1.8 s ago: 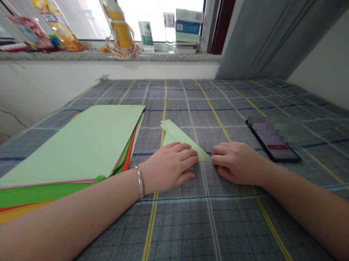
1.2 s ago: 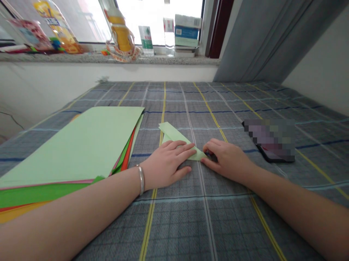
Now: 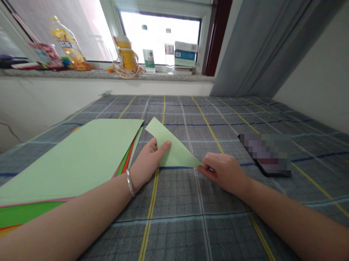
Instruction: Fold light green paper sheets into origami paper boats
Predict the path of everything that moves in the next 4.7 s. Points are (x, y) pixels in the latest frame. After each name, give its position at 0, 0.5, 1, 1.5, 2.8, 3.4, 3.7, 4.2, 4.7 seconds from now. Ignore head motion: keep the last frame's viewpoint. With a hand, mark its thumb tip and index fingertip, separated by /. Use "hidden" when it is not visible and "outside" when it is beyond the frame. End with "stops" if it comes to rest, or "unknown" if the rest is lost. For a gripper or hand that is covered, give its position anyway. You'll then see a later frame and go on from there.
folded light green paper: (171, 149) (182, 168) (185, 174) (173, 159) (171, 154) (175, 156) (177, 156) stops
left hand: (172, 141)/(172, 139) (182, 169)/(193, 164) (179, 188)/(204, 178) (177, 171)/(192, 161) (186, 174)/(196, 162) (184, 171)/(188, 156) (186, 172)/(188, 156) (186, 172)/(188, 156) (182, 172)/(184, 169)
right hand: (199, 168)/(207, 170) (208, 158)/(204, 155) (204, 166)/(194, 157) (203, 170)/(193, 158) (199, 173)/(198, 174) (200, 174)/(200, 174) (206, 170)/(204, 171) (201, 170)/(201, 168) (204, 171)/(195, 168)

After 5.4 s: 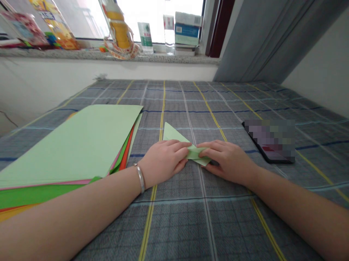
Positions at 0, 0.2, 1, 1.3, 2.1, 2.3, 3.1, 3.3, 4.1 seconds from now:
left hand: (188, 159)/(188, 156) (189, 160)/(191, 156) (189, 161)/(192, 158) (189, 164)/(199, 158) (189, 166)/(193, 162) (189, 165)/(195, 163) (190, 164)/(199, 163) (188, 164)/(196, 164) (187, 161)/(191, 159)
right hand: (205, 164)/(200, 159) (202, 158)/(201, 157) (202, 154)/(200, 136) (203, 152)/(200, 138) (204, 158)/(204, 157) (200, 161)/(204, 159) (204, 156)/(196, 142) (210, 156)/(197, 139) (215, 153)/(201, 152)

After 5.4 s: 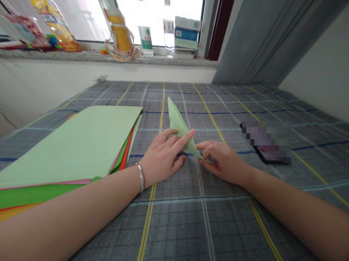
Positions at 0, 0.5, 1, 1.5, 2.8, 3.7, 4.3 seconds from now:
folded light green paper: (182, 132) (189, 139) (193, 140) (191, 140) stops
left hand: (183, 155)/(192, 132) (182, 153)/(190, 146) (191, 168)/(198, 152) (193, 167)/(194, 147) (189, 165)/(197, 149) (180, 171)/(185, 179) (181, 168)/(192, 175)
right hand: (202, 161)/(206, 162) (204, 160)/(201, 161) (198, 167)/(199, 168) (195, 162)/(195, 162) (194, 155)/(196, 152) stops

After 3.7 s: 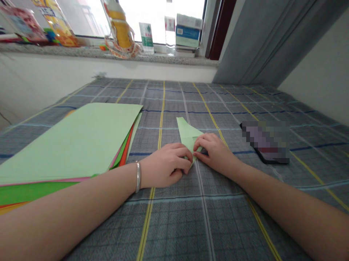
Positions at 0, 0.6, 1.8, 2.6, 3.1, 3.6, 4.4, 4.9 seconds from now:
folded light green paper: (190, 139) (190, 139) (191, 139) (191, 140) (192, 141) (192, 138) (209, 132) (199, 142)
left hand: (180, 170)/(185, 177) (181, 166)/(192, 174) (182, 167)/(190, 175) (183, 167)/(189, 176) (185, 159)/(187, 147) (183, 152)/(184, 133) (188, 163)/(204, 148) (183, 155)/(185, 121)
right hand: (195, 154)/(195, 151) (195, 153)/(196, 152) (197, 156)/(194, 135) (199, 154)/(197, 132) (205, 149)/(200, 131) (203, 148)/(204, 126) (202, 144)/(209, 119) (204, 151)/(203, 122)

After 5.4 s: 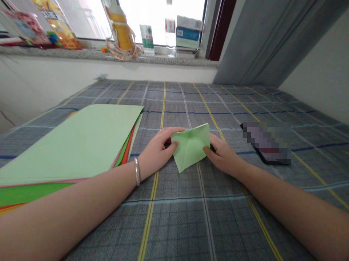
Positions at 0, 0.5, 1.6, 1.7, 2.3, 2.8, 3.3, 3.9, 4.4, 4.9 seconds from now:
folded light green paper: (191, 146) (188, 148) (191, 151) stops
left hand: (177, 142)/(185, 131) (174, 139)/(180, 135) (175, 150)/(182, 139) (175, 150)/(182, 140) (187, 159)/(192, 147) (189, 162)/(196, 146) (195, 156)/(195, 139) (195, 153)/(194, 135) (192, 156)/(187, 135) (190, 159)/(179, 142)
right hand: (203, 148)/(193, 134) (208, 145)/(210, 145) (208, 154)/(204, 156) (207, 155)/(204, 158) (209, 157)/(205, 161) (197, 168)/(196, 152) (193, 168)/(190, 143) (193, 166)/(190, 141) (191, 169)/(190, 141) (191, 169)/(197, 141)

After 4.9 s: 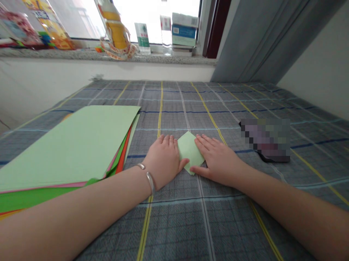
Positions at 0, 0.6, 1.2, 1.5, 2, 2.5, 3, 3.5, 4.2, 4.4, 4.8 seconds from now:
folded light green paper: (190, 152) (190, 152) (191, 149) (190, 151) (190, 151) (189, 152) (189, 152) (190, 156) (191, 159) (191, 163) (191, 164)
left hand: (189, 160)/(177, 142) (185, 162)/(168, 166) (175, 164)/(167, 151) (179, 164)/(179, 150) (179, 161)/(182, 151) (181, 164)/(187, 153) (182, 168)/(188, 153) (184, 167)/(190, 157) (183, 165)/(182, 165) (184, 166)/(181, 167) (185, 164)/(177, 169)
right hand: (189, 169)/(195, 140) (190, 167)/(207, 150) (202, 155)/(205, 139) (201, 164)/(196, 140) (200, 165)/(194, 140) (198, 164)/(192, 144) (196, 168)/(192, 166) (199, 166)/(195, 168) (199, 160)/(197, 161) (197, 162)/(196, 163) (196, 164)/(199, 165)

